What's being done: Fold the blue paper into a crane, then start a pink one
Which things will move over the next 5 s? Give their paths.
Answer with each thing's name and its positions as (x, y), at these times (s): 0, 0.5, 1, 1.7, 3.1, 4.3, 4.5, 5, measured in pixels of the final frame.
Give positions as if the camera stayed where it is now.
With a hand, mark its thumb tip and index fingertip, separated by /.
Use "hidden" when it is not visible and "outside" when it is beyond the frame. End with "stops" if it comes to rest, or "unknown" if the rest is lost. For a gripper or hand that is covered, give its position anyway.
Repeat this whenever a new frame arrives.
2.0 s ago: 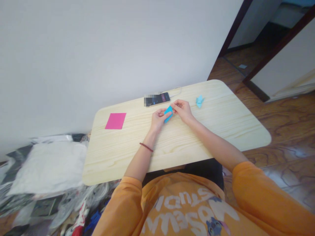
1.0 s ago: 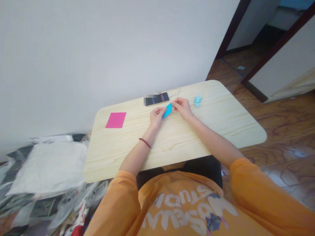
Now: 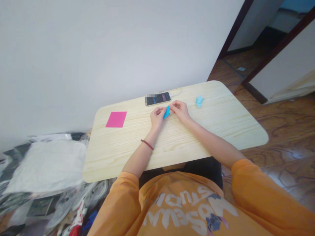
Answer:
bright blue folded origami paper: (167, 112) (167, 111) (167, 110) (167, 110) (163, 105) (165, 109) stops
left hand: (167, 107)/(165, 110) (166, 108)/(165, 109) (165, 107)/(163, 109) (165, 109)/(166, 106) (163, 108)/(157, 105) (167, 108)/(166, 109) stops
right hand: (167, 103)/(171, 107) (169, 103)/(171, 106) (170, 103)/(173, 106) (168, 104)/(172, 106) (167, 105)/(170, 108) (169, 107)/(168, 109) (168, 109)/(166, 110) (167, 109)/(165, 111)

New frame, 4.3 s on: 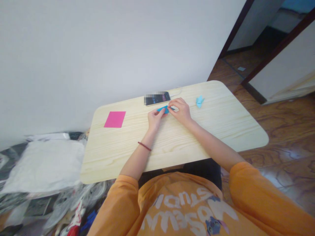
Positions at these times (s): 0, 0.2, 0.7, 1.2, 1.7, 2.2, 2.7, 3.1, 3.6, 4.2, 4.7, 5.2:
left hand: (166, 108)/(165, 109) (165, 107)/(164, 111) (165, 107)/(164, 110) (165, 108)/(162, 110) (165, 108)/(163, 110) (166, 110)/(162, 108) (164, 109)/(163, 106) (166, 109)/(159, 108) (167, 109)/(159, 109) (166, 109)/(164, 107) (165, 110)/(163, 110) (165, 110)/(165, 110)

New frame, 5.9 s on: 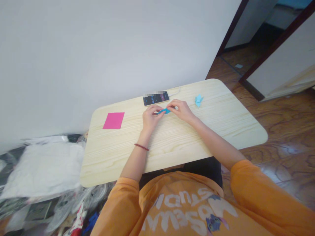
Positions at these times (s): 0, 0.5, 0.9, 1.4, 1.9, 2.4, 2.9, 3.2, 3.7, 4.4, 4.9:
right hand: (167, 108)/(166, 110) (167, 108)/(166, 107) (166, 109)/(167, 108) (167, 108)/(169, 108) (167, 108)/(169, 108) (168, 107)/(170, 107) (166, 107)/(170, 101) (166, 106)/(167, 106) (167, 107)/(167, 107) (168, 108)/(169, 107) (167, 108)/(166, 109)

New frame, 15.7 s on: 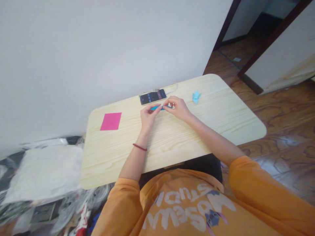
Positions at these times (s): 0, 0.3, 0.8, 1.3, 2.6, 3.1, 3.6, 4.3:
right hand: (163, 107)/(164, 108) (162, 105)/(165, 104) (162, 106)/(165, 106) (163, 106)/(166, 105) (165, 107)/(166, 107) (164, 106)/(165, 106) (166, 102)/(168, 102) (162, 107)/(166, 104)

